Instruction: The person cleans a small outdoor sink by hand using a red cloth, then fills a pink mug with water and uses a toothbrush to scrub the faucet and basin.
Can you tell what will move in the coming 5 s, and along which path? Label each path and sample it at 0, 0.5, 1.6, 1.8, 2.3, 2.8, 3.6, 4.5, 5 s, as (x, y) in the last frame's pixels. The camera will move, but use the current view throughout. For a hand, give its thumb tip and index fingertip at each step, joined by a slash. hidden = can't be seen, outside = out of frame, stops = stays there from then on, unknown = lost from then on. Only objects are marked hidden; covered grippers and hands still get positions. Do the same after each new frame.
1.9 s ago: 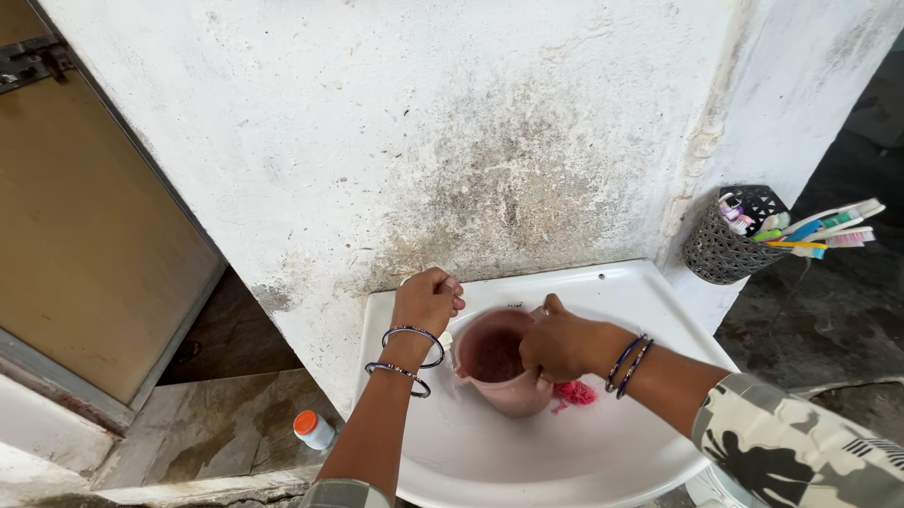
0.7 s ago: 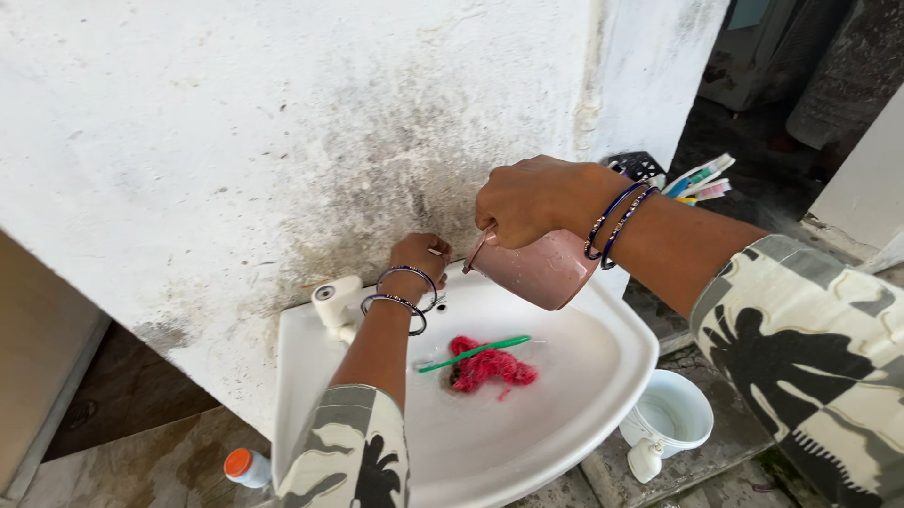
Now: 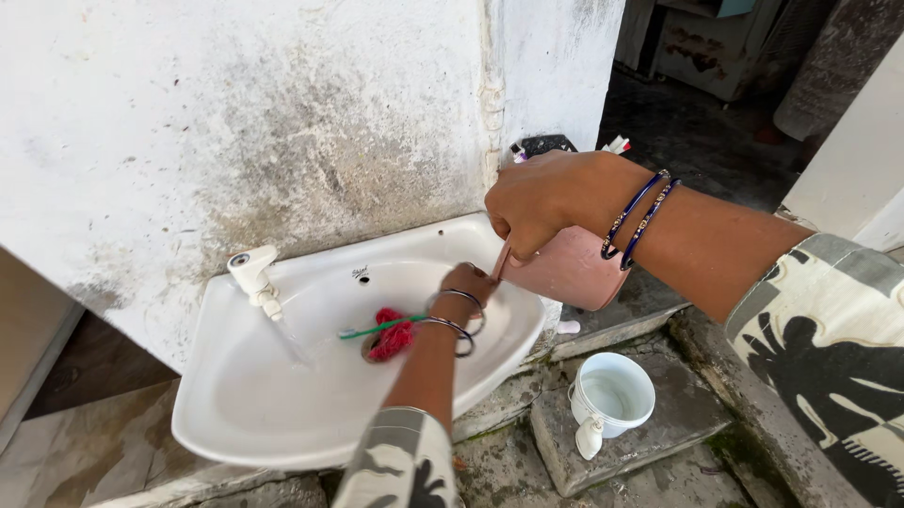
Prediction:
pink plastic mug: (565, 267) (493, 354) (433, 276) (414, 283) (422, 302) (422, 302) (422, 302) (422, 302) (320, 355)
left hand: (500, 278)/(479, 288) (395, 373)/(392, 376) (380, 329)/(376, 327) (359, 345)/(355, 332) (298, 340)/(300, 335) (284, 353)/(292, 358) (323, 314)/(323, 312) (309, 328)/(327, 346) (291, 354)/(296, 363)
right hand: (534, 259)/(540, 240) (457, 361)/(440, 353) (431, 282)/(439, 275) (420, 292)/(423, 289) (343, 318)/(328, 310) (303, 343)/(293, 346) (313, 315)/(290, 339) (379, 350)/(373, 321) (318, 358)/(313, 347)

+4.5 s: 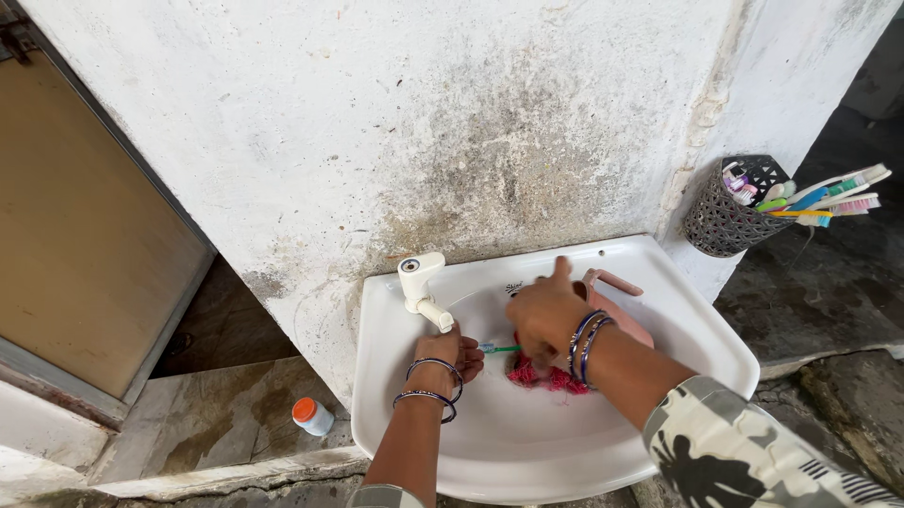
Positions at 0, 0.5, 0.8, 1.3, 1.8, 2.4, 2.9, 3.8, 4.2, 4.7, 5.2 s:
pink plastic mug: (612, 322) (497, 369) (493, 362) (499, 355) (492, 367) (522, 279) (534, 283) (568, 336) stops
left hand: (453, 326)/(469, 348) (434, 351)/(435, 359) (433, 349)/(428, 360) (439, 338)/(439, 331) (419, 349)/(412, 351) (440, 278)/(443, 272) (460, 258)/(461, 248) (458, 375)/(440, 377) (428, 337)/(439, 344) (461, 317)/(476, 322) (474, 307)/(474, 318)
right hand: (551, 371)/(540, 336) (497, 372)/(486, 357) (468, 344)/(463, 338) (499, 366)/(494, 355) (511, 356)/(490, 356) (481, 263)/(480, 263) (501, 251)/(508, 252) (465, 322)/(456, 326) (438, 331)/(435, 337) (472, 308)/(460, 314) (480, 305)/(472, 326)

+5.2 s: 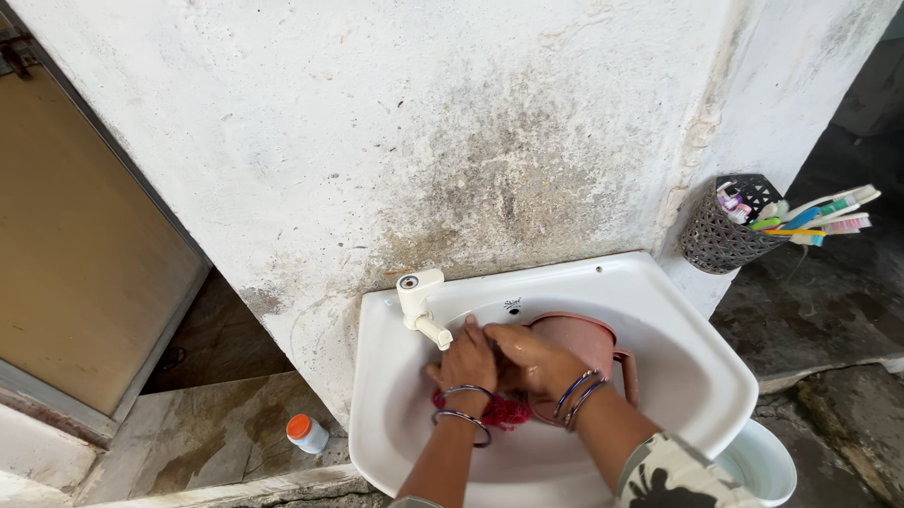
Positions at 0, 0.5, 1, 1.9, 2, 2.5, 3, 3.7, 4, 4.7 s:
pink plastic mug: (575, 356) (565, 368) (566, 376) (601, 347) (601, 342) (604, 317) (587, 335) (596, 345) (590, 354) (510, 357)
red scrubbing cloth: (497, 412) (497, 412) (497, 412) (536, 376) (547, 366) (651, 392) (593, 418) (480, 360) (513, 351) (503, 430)
green toothbrush: (526, 393) (516, 394) (516, 342) (654, 267) (662, 259) (695, 231) (680, 251) (672, 259) (657, 269) (589, 345)
left hand: (472, 323)/(472, 333) (472, 405)/(469, 391) (501, 297)/(470, 293) (507, 393)/(496, 370) (527, 390)/(525, 370) (585, 404)/(589, 381) (545, 429)/(547, 424) (469, 404)/(465, 378) (519, 394)/(507, 365) (456, 423)/(465, 429)
right hand: (479, 320)/(471, 342) (551, 332)/(553, 304) (506, 310)/(492, 307) (612, 287)/(628, 303) (615, 284)/(627, 300) (623, 263)/(632, 281) (606, 277)/(616, 292) (612, 288)/(621, 301) (605, 294)/(612, 300) (542, 372)/(535, 358)

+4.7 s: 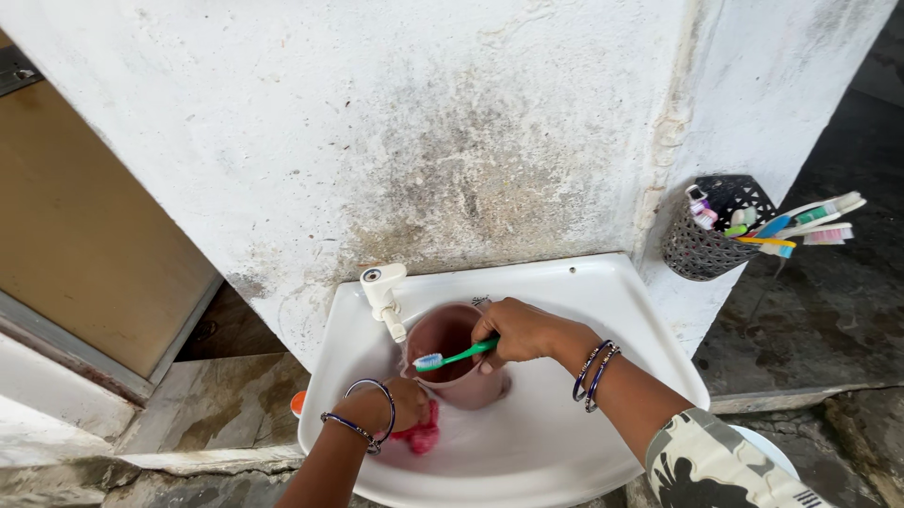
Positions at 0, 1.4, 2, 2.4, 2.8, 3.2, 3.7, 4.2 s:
pink plastic mug: (458, 358) (438, 354) (426, 362) (424, 365) (440, 356) (509, 358) (541, 282) (540, 306)
red scrubbing cloth: (420, 429) (383, 422) stops
green toothbrush: (459, 354) (378, 312) (378, 312) (378, 312) (435, 304) (441, 244) (488, 155) (564, 213)
left hand: (409, 419)/(421, 425) (393, 369)/(388, 370) (382, 370)/(390, 372) (387, 377)/(392, 389) (393, 360)/(400, 377) (458, 358)/(469, 367) (481, 263)/(491, 260) (513, 350)/(508, 341)
right hand: (485, 376)/(484, 361) (413, 336)/(399, 350) (460, 357)/(441, 350) (461, 361)/(424, 351) (481, 344)/(479, 355) (489, 308)/(502, 305) (498, 223)/(509, 224) (569, 280)/(569, 278)

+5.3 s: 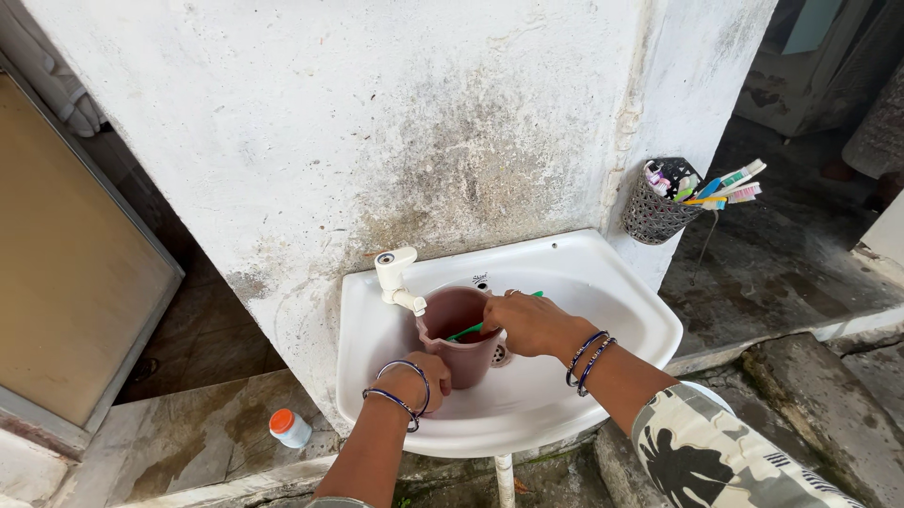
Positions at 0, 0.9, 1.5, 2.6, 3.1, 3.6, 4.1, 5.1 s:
pink plastic mug: (459, 339) (525, 333) (556, 305) (590, 275) (531, 314) (525, 317) (523, 315) (521, 303)
red scrubbing cloth: hidden hidden (499, 375) (579, 339) (530, 349) (467, 361) (445, 362) (457, 342)
green toothbrush: (483, 325) (563, 275) (514, 291) (580, 219) (532, 303) (544, 284) (549, 286) (532, 283)
left hand: (422, 403)/(443, 397) (438, 405)/(427, 391) (484, 373)/(482, 375) (597, 362)/(589, 343) (476, 404)/(464, 393) (449, 388)/(442, 382) (422, 375)/(427, 365) (427, 334)/(433, 327)
right hand: (516, 342)/(488, 333) (535, 306)/(528, 306) (514, 332)/(516, 326) (570, 252)/(567, 251) (544, 340)/(541, 333) (553, 291)/(548, 292) (547, 346)/(544, 342) (443, 323)/(433, 325)

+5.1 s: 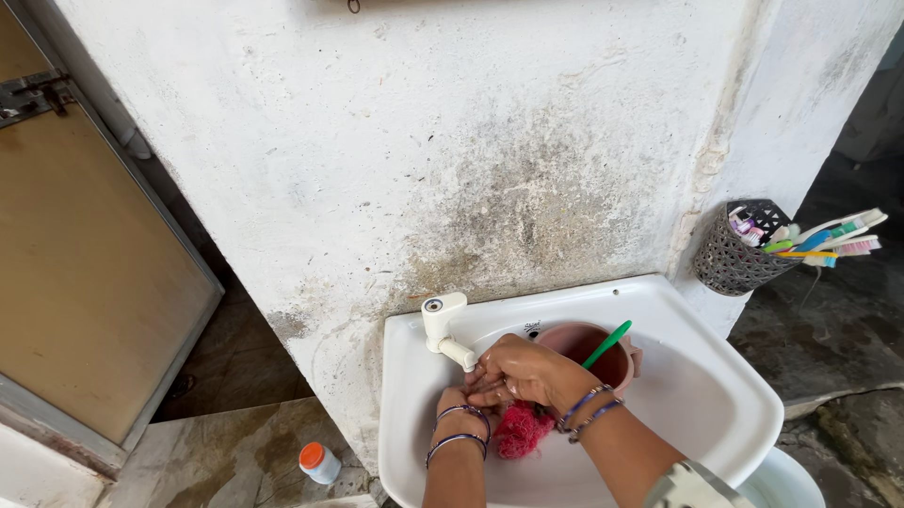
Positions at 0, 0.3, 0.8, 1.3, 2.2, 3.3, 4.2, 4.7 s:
red scrubbing cloth: (520, 430) (520, 430) (520, 430) (520, 430) (520, 430) (520, 430) (520, 430) (575, 430)
left hand: (467, 380)/(473, 372) (470, 366)/(483, 364) (478, 367)/(474, 369) (470, 357)/(478, 355) (482, 389)/(480, 383) (432, 354)/(441, 362) (465, 381)/(478, 398) (531, 453)/(531, 428)
right hand: (487, 375)/(476, 376) (493, 365)/(480, 362) (470, 369)/(460, 389) (478, 359)/(482, 371) (444, 339)/(446, 313) (455, 331)/(454, 300) (521, 336)/(517, 330) (625, 336)/(619, 328)

